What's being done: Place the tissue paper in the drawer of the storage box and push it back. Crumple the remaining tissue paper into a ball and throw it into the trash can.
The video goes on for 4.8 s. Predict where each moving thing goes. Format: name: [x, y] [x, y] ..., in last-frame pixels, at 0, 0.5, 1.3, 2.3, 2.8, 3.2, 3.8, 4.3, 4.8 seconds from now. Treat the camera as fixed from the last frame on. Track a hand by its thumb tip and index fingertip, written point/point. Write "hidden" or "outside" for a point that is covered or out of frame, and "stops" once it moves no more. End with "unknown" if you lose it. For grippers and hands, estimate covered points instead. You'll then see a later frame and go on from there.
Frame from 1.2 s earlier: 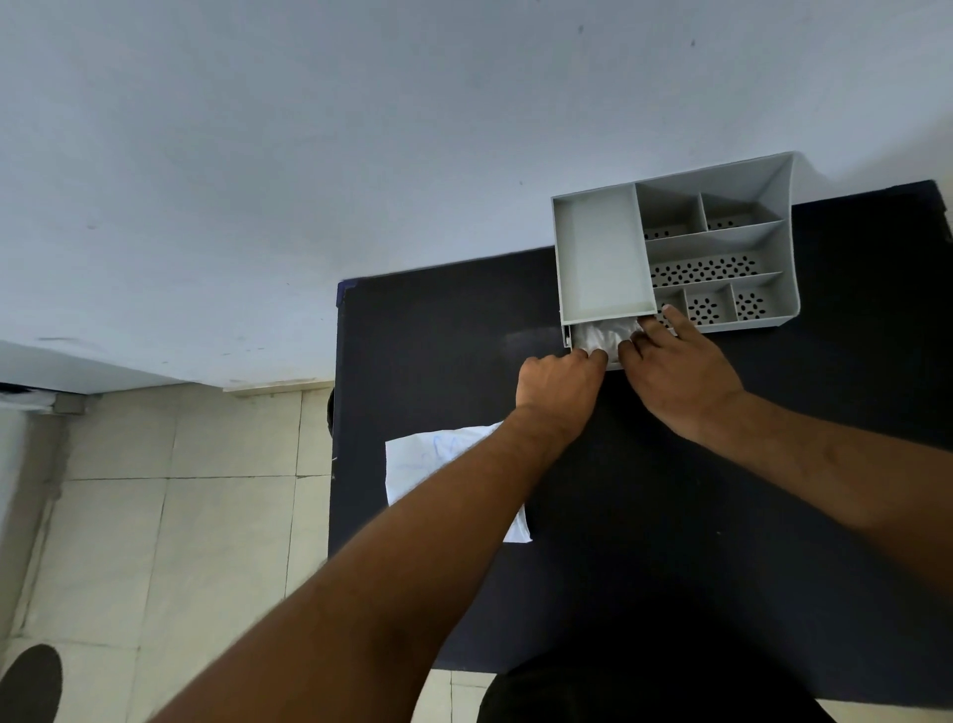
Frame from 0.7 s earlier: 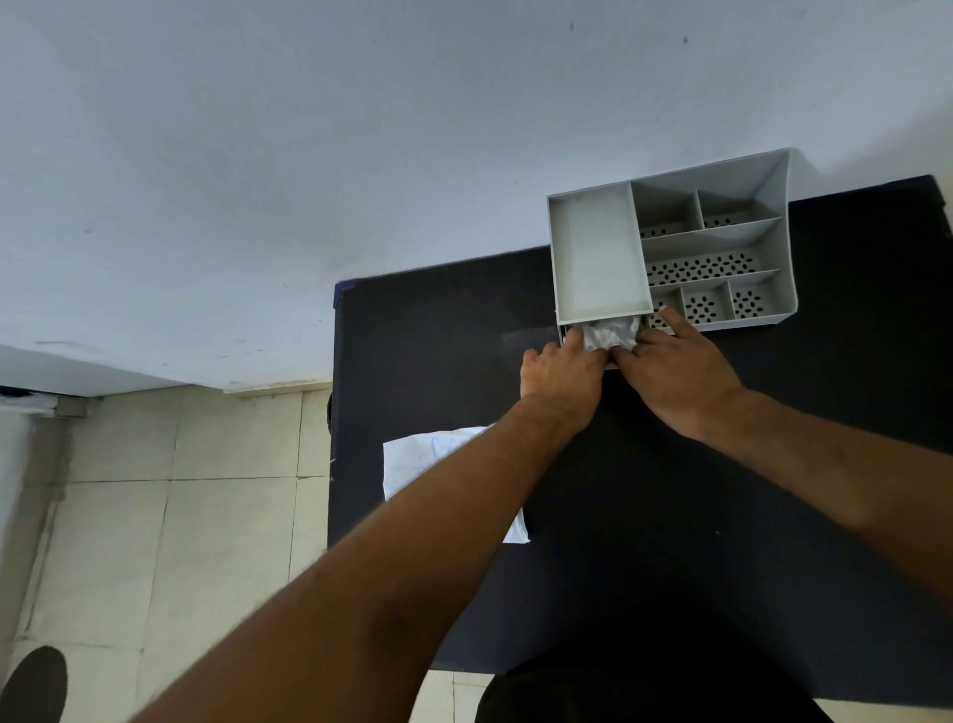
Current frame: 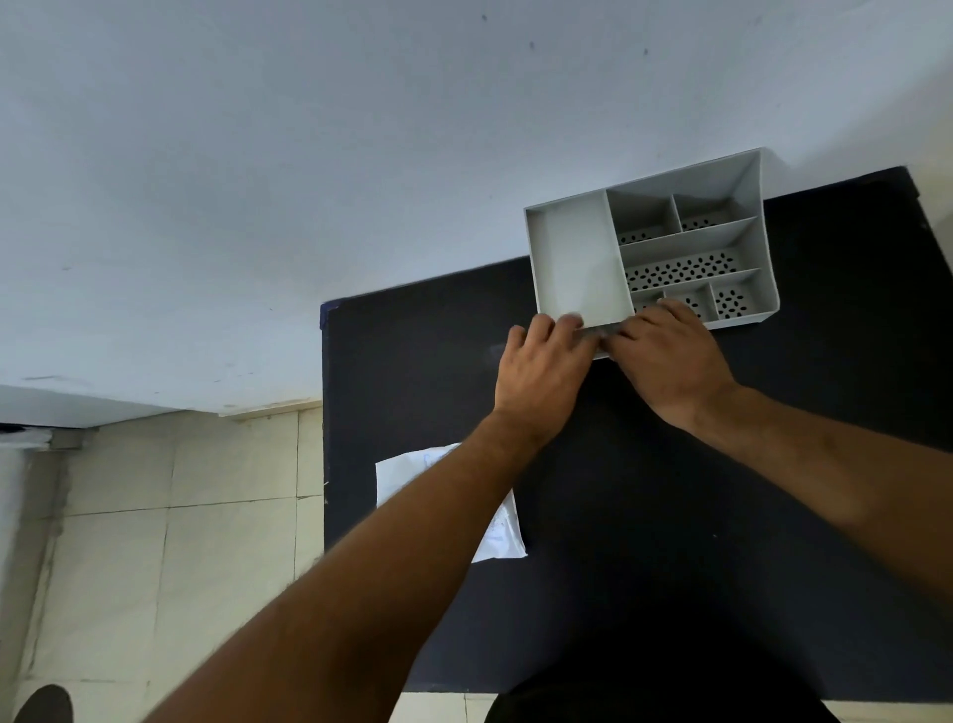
white tissue paper sheet: [432, 474] [432, 474] [437, 517] [353, 630] outside outside outside [75, 625] [144, 500]
left hand: [575, 369]/[585, 332] [556, 346]/[574, 284] [421, 505]/[375, 470] [357, 605]/[352, 592] outside outside outside [55, 628]/[59, 608] [113, 513]/[130, 475]
right hand: [629, 361]/[615, 336] [630, 338]/[608, 274] [444, 511]/[419, 453] [334, 623]/[309, 615] outside outside outside [79, 613]/[52, 621] [140, 494]/[142, 490]

